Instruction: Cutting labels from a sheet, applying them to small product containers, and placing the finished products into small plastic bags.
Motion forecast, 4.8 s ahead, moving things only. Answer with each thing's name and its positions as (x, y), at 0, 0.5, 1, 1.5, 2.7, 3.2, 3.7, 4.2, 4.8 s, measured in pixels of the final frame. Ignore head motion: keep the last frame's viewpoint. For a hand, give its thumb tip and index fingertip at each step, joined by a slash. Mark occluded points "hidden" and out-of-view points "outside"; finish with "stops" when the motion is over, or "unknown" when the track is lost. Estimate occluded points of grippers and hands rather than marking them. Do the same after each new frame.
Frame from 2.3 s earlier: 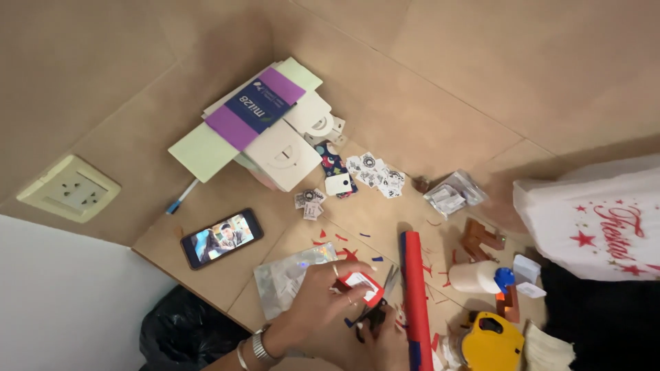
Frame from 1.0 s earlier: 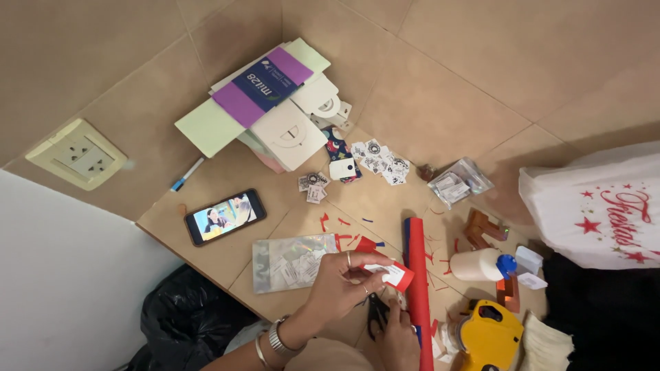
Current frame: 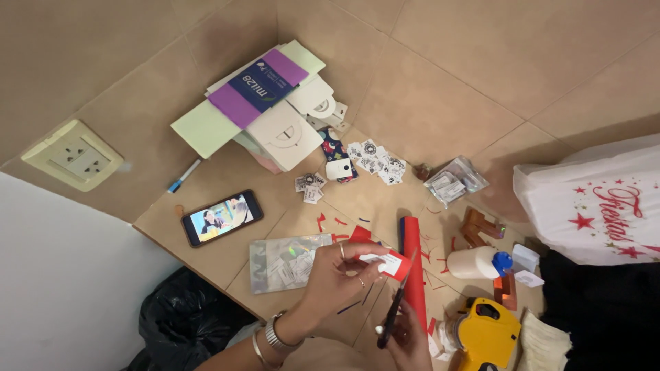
white label on red backing: (386, 263) (399, 262) (394, 263) (398, 271) (402, 274) stops
left hand: (382, 265)/(387, 252) (392, 265)/(399, 251) (385, 269)/(388, 256) (392, 275)/(397, 262) (394, 277)/(397, 265) stops
right hand: (377, 331)/(395, 296) (374, 344)/(375, 302) (386, 342)/(381, 302) (383, 333)/(382, 295) (382, 334)/(382, 297) (380, 331)/(383, 295) (379, 331)/(382, 297) (377, 331)/(383, 300) (375, 322)/(385, 305)

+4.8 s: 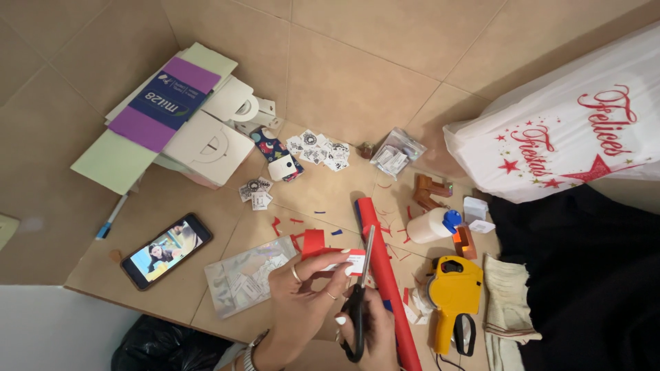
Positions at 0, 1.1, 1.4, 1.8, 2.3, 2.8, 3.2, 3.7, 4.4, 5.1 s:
black-handled scissors: (359, 292) (398, 279) (344, 306) (348, 306) (350, 303) stops
white label on red backing: (353, 263) (342, 268) (326, 257) (334, 264) stops
left hand: (346, 270)/(345, 256) (341, 278)/(335, 260) (326, 266)/(320, 242) (334, 275)/(328, 246) (335, 273)/(331, 245) (336, 270)/(332, 242) stops
right hand: (339, 316)/(347, 295) (365, 298)/(381, 276) (348, 360)/(327, 306) (341, 350)/(333, 308) (337, 339)/(336, 305) (339, 339)/(335, 302) (336, 332)/(335, 302) (335, 334)/(335, 304) (335, 336)/(338, 308) (335, 332)/(339, 310)

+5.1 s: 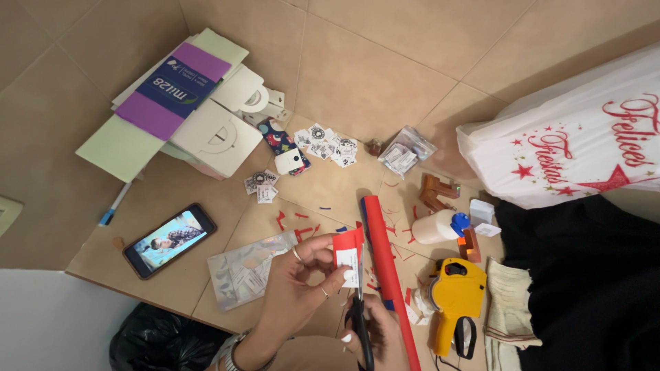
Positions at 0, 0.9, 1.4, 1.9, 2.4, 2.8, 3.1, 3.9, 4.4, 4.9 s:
black-handled scissors: (358, 300) (359, 299) (363, 297) (363, 301) (361, 302) (352, 307) (367, 305) (354, 315) (358, 304) (362, 300)
white label on red backing: (348, 261) (348, 261) (350, 262) (353, 264) (351, 265) (316, 241) (320, 241) (326, 251) (335, 265) (342, 270)
left hand: (347, 271)/(345, 241) (347, 269)/(343, 238) (348, 270)/(339, 238) (349, 272)/(341, 241) (346, 271)/(339, 244) (317, 248)/(323, 234) (315, 250)/(322, 223) (327, 254)/(329, 239) (337, 264)/(342, 255) (346, 268)/(344, 259)
right hand: (341, 333)/(345, 309) (341, 325)/(347, 310) (342, 322)/(350, 309) (342, 328)/(350, 312) (343, 337)/(346, 315) (343, 337)/(337, 314) (356, 337)/(347, 311) (361, 306)/(336, 323) (345, 339)/(343, 318) (349, 336)/(345, 308)

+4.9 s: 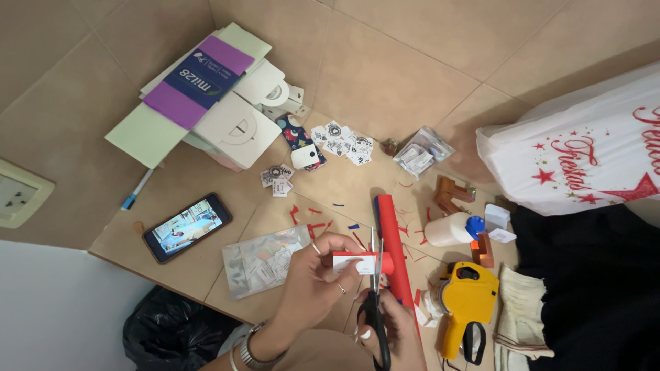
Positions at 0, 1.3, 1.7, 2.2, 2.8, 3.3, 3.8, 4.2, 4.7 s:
black-handled scissors: (374, 296) (376, 293) (375, 294) (376, 293) (375, 292) (418, 290) (429, 294) (409, 298) (370, 305)
white label on red backing: (356, 264) (358, 263) (358, 264) (359, 264) (357, 263) (368, 270) (376, 285) (368, 263) (363, 262)
left hand: (360, 263)/(359, 253) (359, 260)/(370, 250) (358, 261)/(370, 252) (360, 262)/(372, 253) (359, 262)/(370, 252) (368, 273)/(378, 251) (377, 281)/(377, 247) (366, 271)/(364, 248) (356, 267)/(365, 242)
right hand: (361, 330)/(357, 303) (359, 322)/(358, 303) (358, 323)/(359, 305) (356, 317)/(360, 309) (356, 315)/(360, 306) (392, 293)/(400, 286) (384, 302)/(406, 289) (371, 309)/(388, 293) (354, 336)/(351, 311)

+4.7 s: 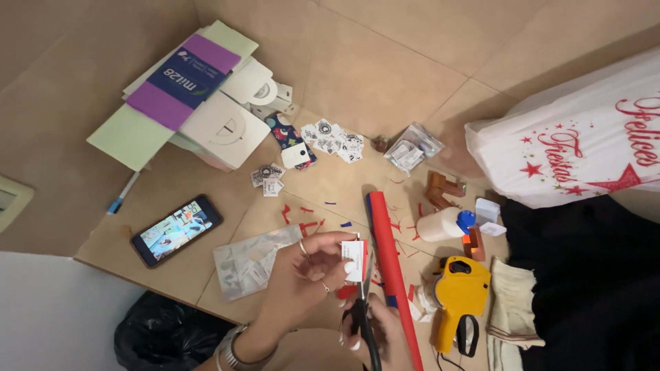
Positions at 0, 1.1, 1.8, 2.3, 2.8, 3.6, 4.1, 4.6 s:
black-handled scissors: (362, 303) (368, 296) (367, 297) (367, 297) (366, 292) stops
right hand: (347, 334)/(344, 310) (349, 334)/(349, 305) (350, 336)/(349, 306) (352, 330)/(348, 305) (351, 324)/(351, 307) (348, 319)/(351, 305) stops

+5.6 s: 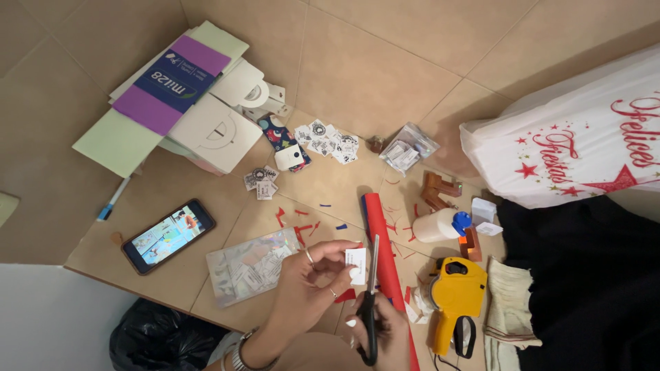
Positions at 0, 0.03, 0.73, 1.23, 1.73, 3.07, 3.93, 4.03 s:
black-handled scissors: (369, 296) (370, 295) (350, 293) (340, 292) (340, 292) (340, 292) hidden hidden
white label on red backing: (356, 266) (354, 266) (346, 259) (341, 255) (319, 251) (307, 240) (316, 252) (327, 261)
small holographic plastic bag of labels: (408, 148) (408, 148) (408, 148) (408, 148) (405, 146) (334, 277) (343, 296) (340, 309)
left hand: (352, 270)/(359, 248) (351, 269)/(358, 247) (343, 263)/(346, 246) (337, 258)/(337, 247) (314, 254)/(313, 246) (295, 246)/(294, 229) (306, 253)/(299, 246) (321, 263)/(320, 257)
right hand: (347, 317)/(356, 313) (348, 317)/(357, 313) (350, 294)/(354, 278) (367, 257)/(367, 236) (413, 147)/(440, 139) (358, 289)/(362, 269) (365, 307)/(368, 289) (353, 317)/(357, 300)

